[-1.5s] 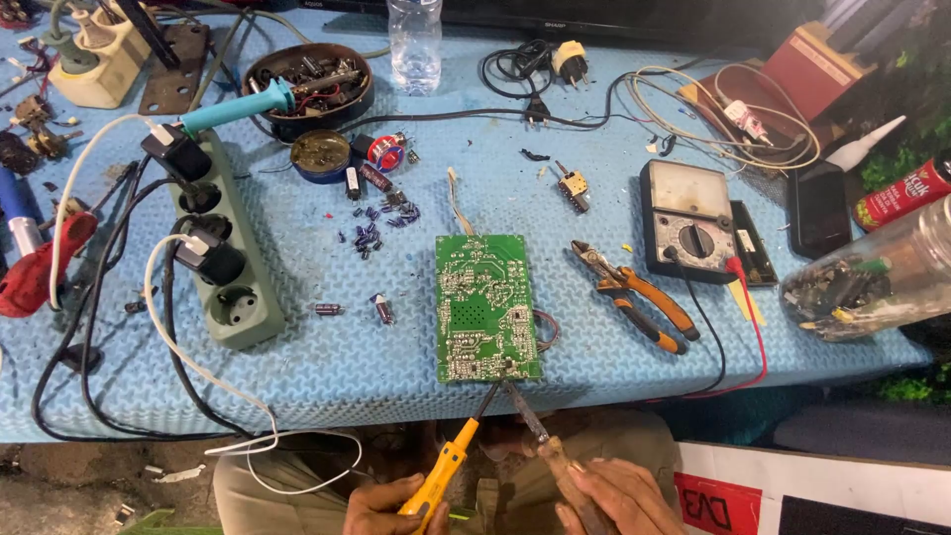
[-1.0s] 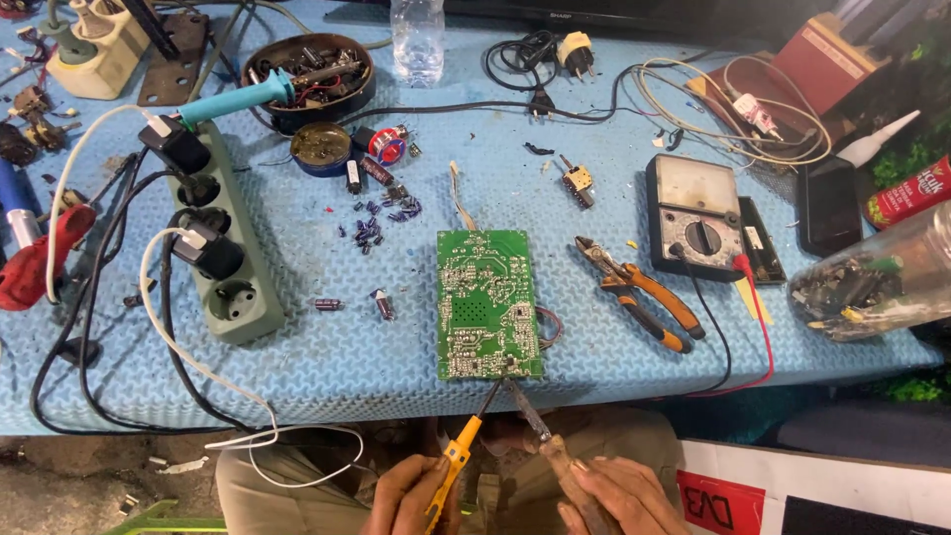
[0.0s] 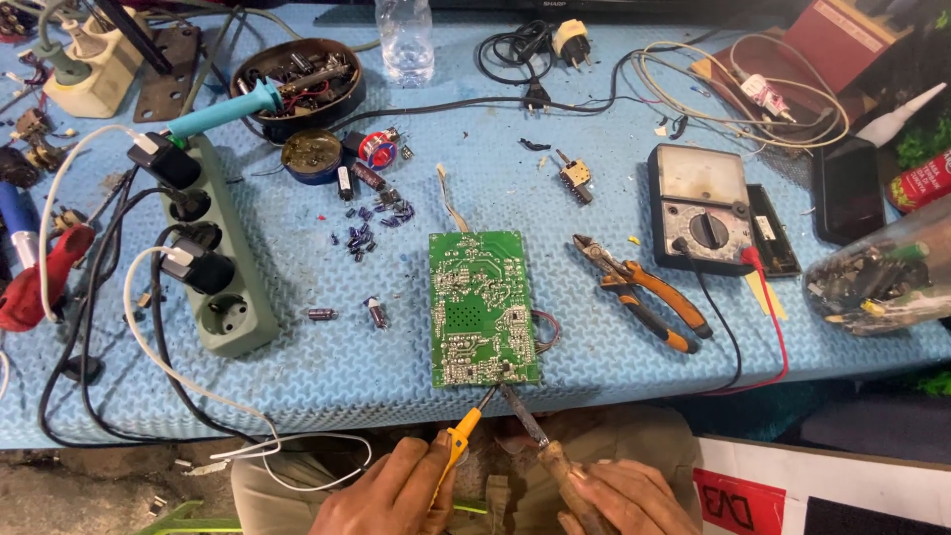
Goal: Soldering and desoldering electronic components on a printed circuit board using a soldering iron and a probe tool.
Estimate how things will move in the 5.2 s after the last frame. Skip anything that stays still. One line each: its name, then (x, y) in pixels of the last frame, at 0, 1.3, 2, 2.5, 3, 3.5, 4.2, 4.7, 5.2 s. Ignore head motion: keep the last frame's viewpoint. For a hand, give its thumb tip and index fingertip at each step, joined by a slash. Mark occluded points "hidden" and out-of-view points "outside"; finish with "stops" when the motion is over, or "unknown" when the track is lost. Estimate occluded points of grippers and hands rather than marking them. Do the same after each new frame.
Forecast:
left hand: (440, 449)/(445, 435) (448, 458)/(451, 432) (442, 460)/(439, 437) (445, 462)/(442, 434) (452, 462)/(448, 436) (453, 464)/(447, 435) (455, 467)/(446, 440) stops
right hand: (561, 515)/(576, 473) (571, 513)/(594, 482) (569, 508)/(586, 479) stops

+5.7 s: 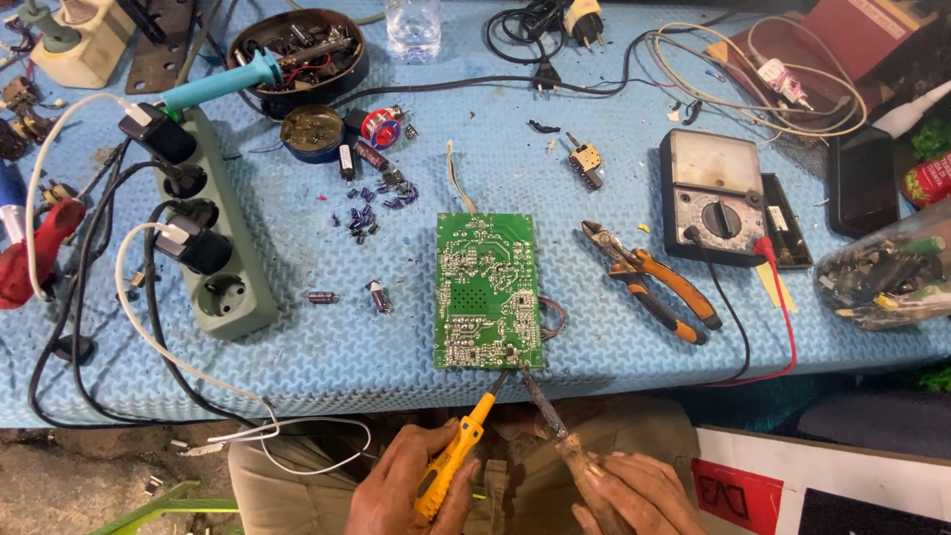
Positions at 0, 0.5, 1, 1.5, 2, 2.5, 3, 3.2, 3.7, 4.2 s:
yellow-handled screwdriver: (462, 440) (466, 441) (474, 436) (479, 433) (479, 426) (483, 430) (487, 424) (486, 422) (488, 417) (492, 426)
wooden-handled soldering iron: (569, 446) (571, 447) (569, 446) (570, 448) (569, 449) (567, 448) (565, 448) (567, 449) (563, 455) (623, 452)
left hand: (473, 460)/(459, 431) (478, 462)/(461, 431) (483, 458)/(471, 425) (484, 456)/(472, 417) (481, 448)/(468, 411) (495, 461)/(473, 430) (502, 453)/(481, 424) (497, 451)/(476, 409) (495, 442)/(479, 409) (499, 452)/(481, 414)
right hand: (575, 500)/(593, 473) (575, 498)/(594, 470) (577, 501)/(593, 471) (578, 502)/(596, 471) (574, 514)/(593, 475) (570, 512)/(590, 474) (570, 508)/(589, 471) (574, 509)/(590, 471) (567, 510)/(585, 481) (620, 519)/(627, 448)

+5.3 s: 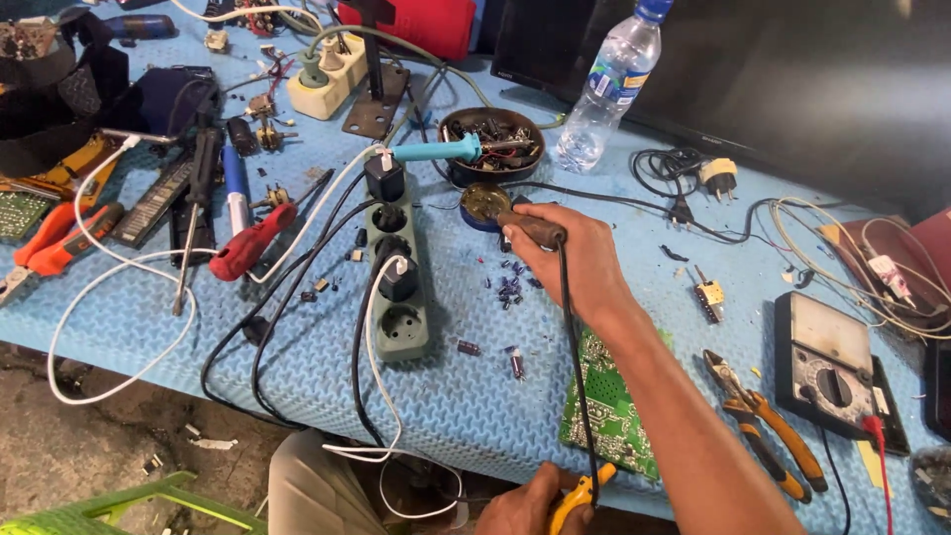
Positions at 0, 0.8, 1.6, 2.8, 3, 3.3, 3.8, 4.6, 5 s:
yellow-handled screwdriver: (580, 495) (581, 500) (581, 501) (587, 506) (588, 504) (587, 504) (589, 505) stops
wooden-handled soldering iron: (517, 223) outside outside stops
left hand: (584, 507)/(569, 494) (588, 522)/(578, 492) (591, 522)/(578, 497) (594, 531)/(582, 497) (596, 530)/(583, 498) (593, 533)/(581, 497) (597, 531)/(583, 499) (597, 533)/(584, 496) (604, 534)/(588, 504)
right hand: (509, 237)/(513, 211) outside outside outside outside outside stops

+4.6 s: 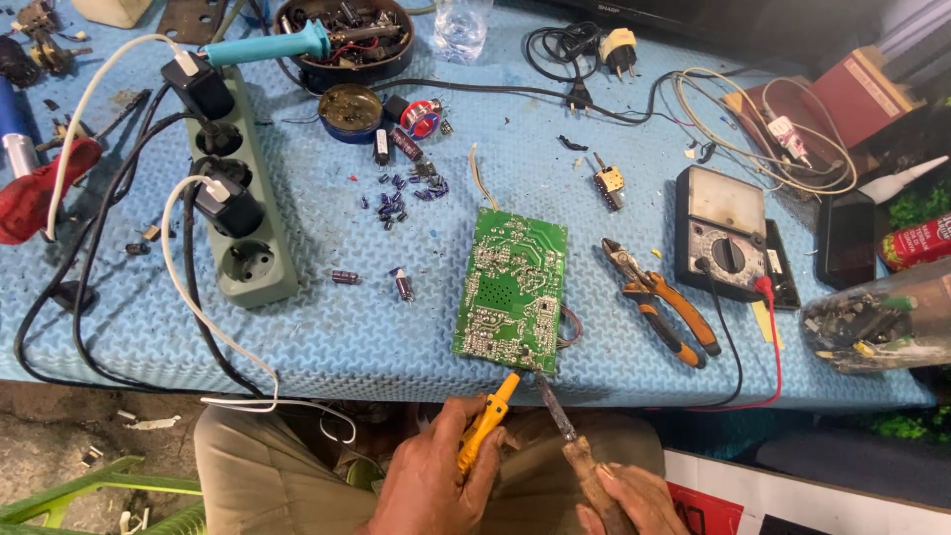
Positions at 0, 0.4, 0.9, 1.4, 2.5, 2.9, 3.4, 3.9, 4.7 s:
yellow-handled screwdriver: (490, 416) (495, 417) (498, 419) (504, 421) (513, 392) (509, 394) (508, 391) (509, 387) (509, 374)
left hand: (497, 440)/(485, 408) (503, 440)/(490, 414) (508, 444)/(491, 413) (514, 445)/(499, 418) (500, 435)/(491, 394) (491, 433)/(498, 398) (485, 433)/(497, 391) (486, 412)/(500, 394) (475, 424)/(492, 372)

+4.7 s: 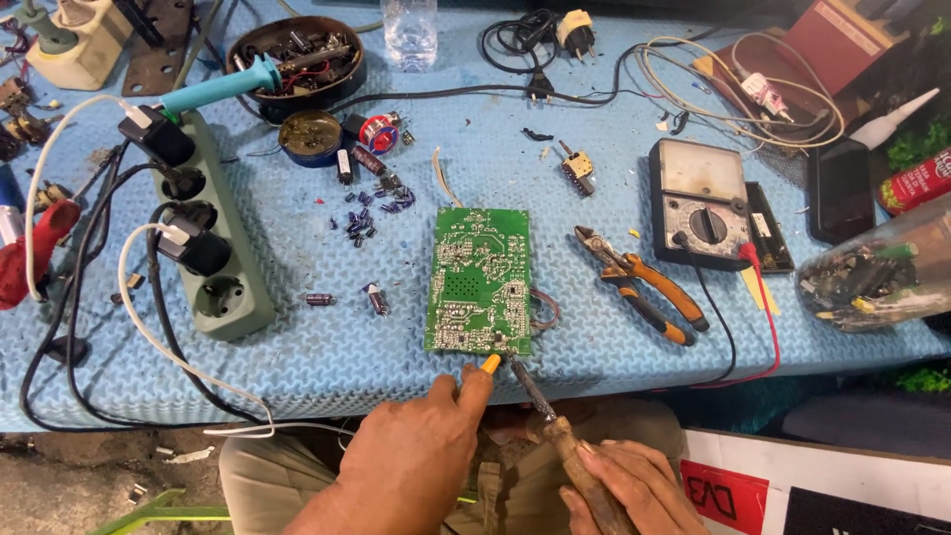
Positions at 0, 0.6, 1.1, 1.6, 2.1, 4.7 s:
yellow-handled screwdriver: (487, 369) (490, 363) (480, 383) (498, 374) (483, 394) (395, 370)
wooden-handled soldering iron: (559, 431) (572, 434) (582, 444) (590, 443) (587, 443) (648, 460)
left hand: (459, 422)/(470, 369) (471, 415)/(474, 362) (480, 405)/(468, 385) (500, 401)/(492, 367) (481, 427)/(474, 389) (396, 383)/(371, 392)
right hand: (569, 483)/(585, 443) (575, 489)/(599, 453) (584, 498)/(612, 467) (599, 494)/(603, 447) (598, 494)/(601, 447) (636, 458)/(639, 459)

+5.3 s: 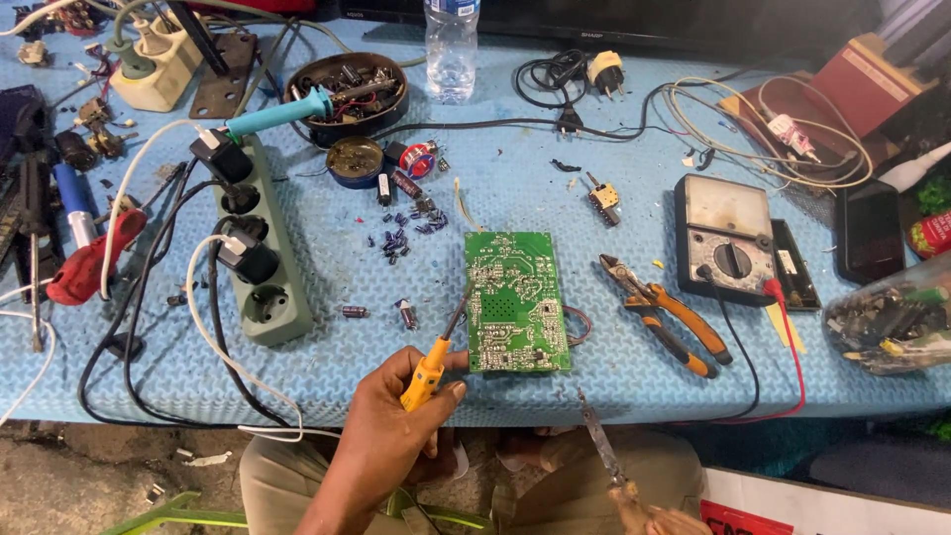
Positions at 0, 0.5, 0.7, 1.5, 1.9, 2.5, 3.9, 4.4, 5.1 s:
green circuit board: (516, 300) (515, 303) (519, 301) (535, 305) (530, 312) (543, 311) (541, 322) stops
yellow-handled screwdriver: (431, 367) (424, 365) (425, 365) (470, 375) (475, 396) (470, 412) (478, 435) (477, 436) (467, 433)
wooden-handled soldering iron: (624, 495) (627, 494) (629, 490) (618, 340) (612, 345) (632, 345) (614, 372) (628, 389) (364, 216)
left hand: (460, 387)/(429, 397) (458, 385)/(455, 365) (463, 384)/(458, 356) (506, 392)/(473, 396) (511, 419)/(480, 411) (488, 427)/(477, 424) (484, 452)/(488, 420) (485, 449)/(489, 424) (468, 439)/(483, 424)
right hand: (615, 532)/(611, 482) (630, 528)/(623, 485) (641, 499)/(625, 468) (563, 400)/(606, 367) (567, 395)/(603, 369) (585, 403)/(625, 375) (572, 417)/(612, 403) (629, 462)/(649, 422) (357, 248)/(363, 189)

